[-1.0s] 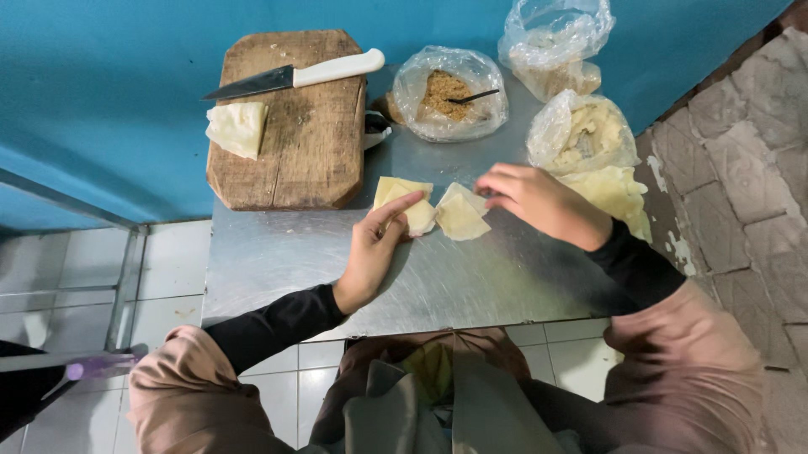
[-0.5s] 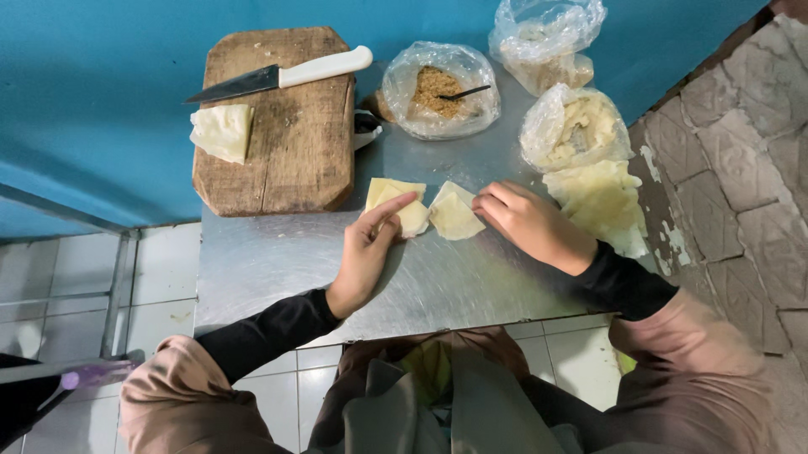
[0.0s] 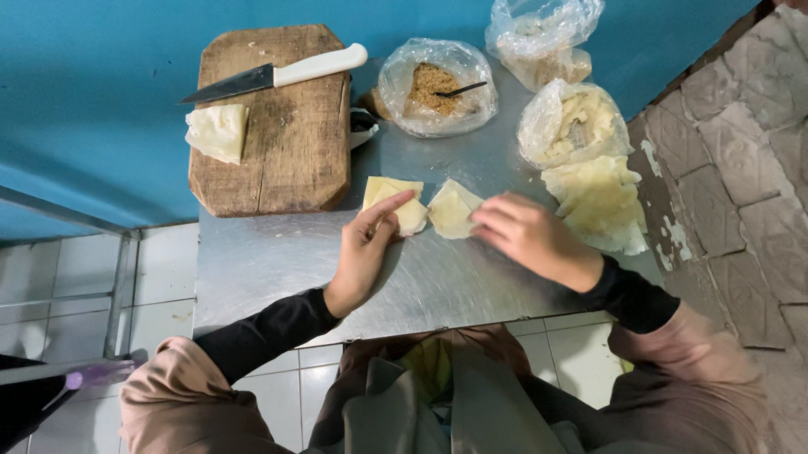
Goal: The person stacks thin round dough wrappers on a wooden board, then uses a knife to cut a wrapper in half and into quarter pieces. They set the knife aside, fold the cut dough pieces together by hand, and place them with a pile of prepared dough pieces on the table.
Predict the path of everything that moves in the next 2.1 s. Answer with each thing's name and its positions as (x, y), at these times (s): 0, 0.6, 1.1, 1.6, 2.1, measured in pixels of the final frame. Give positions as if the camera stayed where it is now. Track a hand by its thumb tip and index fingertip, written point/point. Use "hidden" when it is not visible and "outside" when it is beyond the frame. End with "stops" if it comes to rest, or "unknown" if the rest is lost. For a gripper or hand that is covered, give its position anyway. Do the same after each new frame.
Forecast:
thin quarter piece of dough wrapper: (454, 209) (454, 205) (454, 205) (445, 193) (445, 193)
left hand: (395, 218)/(409, 197) (396, 216)/(411, 194) (399, 216)/(403, 183) (415, 232)/(379, 164) (425, 240)/(381, 163)
right hand: (474, 237)/(473, 222) (457, 241)/(453, 231) (465, 243)/(453, 228) (444, 233)/(433, 217) (437, 232)/(428, 221)

